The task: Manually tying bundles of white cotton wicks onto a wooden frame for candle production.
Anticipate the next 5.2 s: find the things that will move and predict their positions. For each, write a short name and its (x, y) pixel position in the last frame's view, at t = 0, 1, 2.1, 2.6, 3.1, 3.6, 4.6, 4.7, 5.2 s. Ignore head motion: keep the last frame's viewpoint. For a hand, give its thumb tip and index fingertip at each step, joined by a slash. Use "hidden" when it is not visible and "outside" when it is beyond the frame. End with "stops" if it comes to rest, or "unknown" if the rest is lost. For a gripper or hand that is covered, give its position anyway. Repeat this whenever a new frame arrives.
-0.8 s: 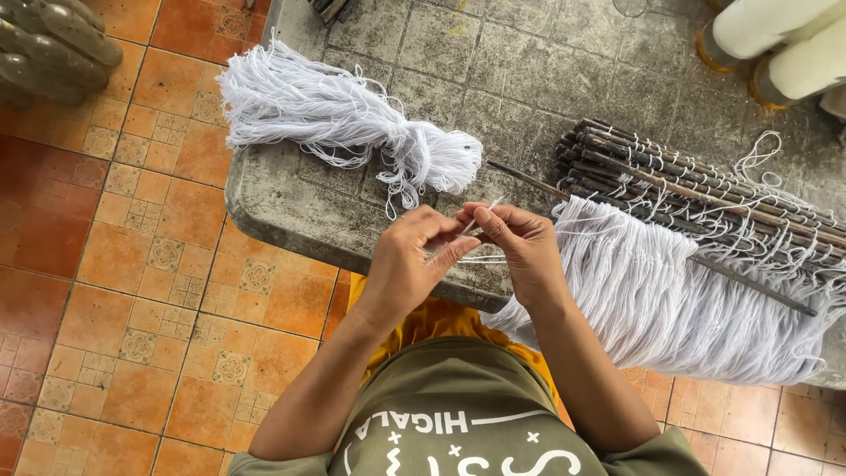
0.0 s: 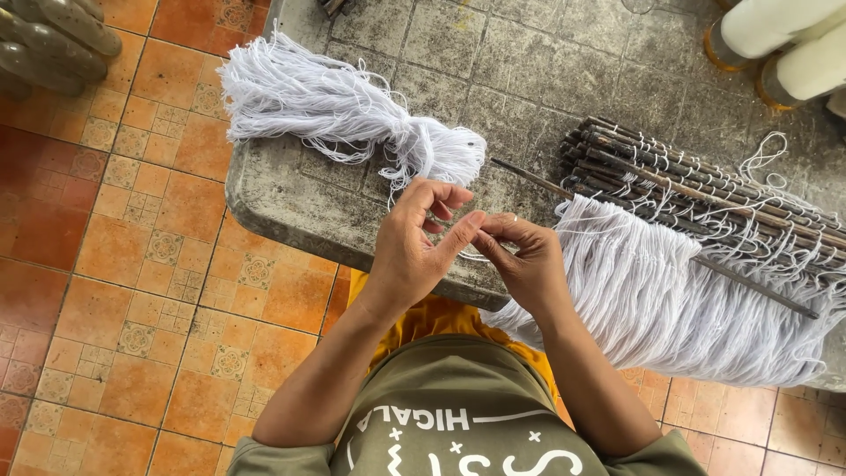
white cotton wick strand: (473, 249) (479, 244) (475, 179) (457, 200) (427, 200) (450, 234) (429, 228) (448, 238) (512, 209)
left hand: (482, 216)/(469, 207) (477, 231)/(466, 217) (301, 175)/(316, 177) (305, 199)/(306, 185) (260, 171)/(260, 157) (439, 227)/(434, 219) (484, 251)/(485, 243) (508, 283)/(499, 278) (505, 213)/(506, 206)
right hand: (464, 232)/(464, 231) (479, 242)/(461, 238) (613, 173)/(631, 185) (618, 197)/(640, 203) (583, 225)/(602, 224) (423, 240)/(426, 228) (496, 215)/(501, 208) (507, 207)/(515, 201) (510, 220)/(513, 216)

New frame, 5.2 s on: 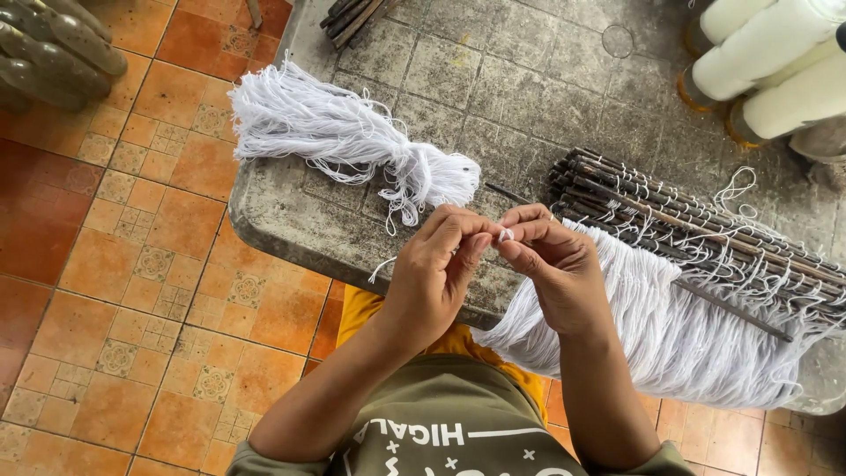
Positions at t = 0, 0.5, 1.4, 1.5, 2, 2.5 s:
white cotton wick strand: (500, 237) (488, 238) (471, 270) (470, 264) (462, 256) (466, 255)
left hand: (494, 240)/(495, 234) (487, 242)/(483, 220) (474, 243)/(469, 248) (468, 240)/(463, 243) (446, 219)/(443, 225) (474, 232)/(465, 235)
right hand: (498, 247)/(501, 243) (498, 231)/(485, 242) (497, 234)/(489, 248) (497, 237)/(490, 249) (489, 249)/(488, 249) (470, 252)/(475, 245)

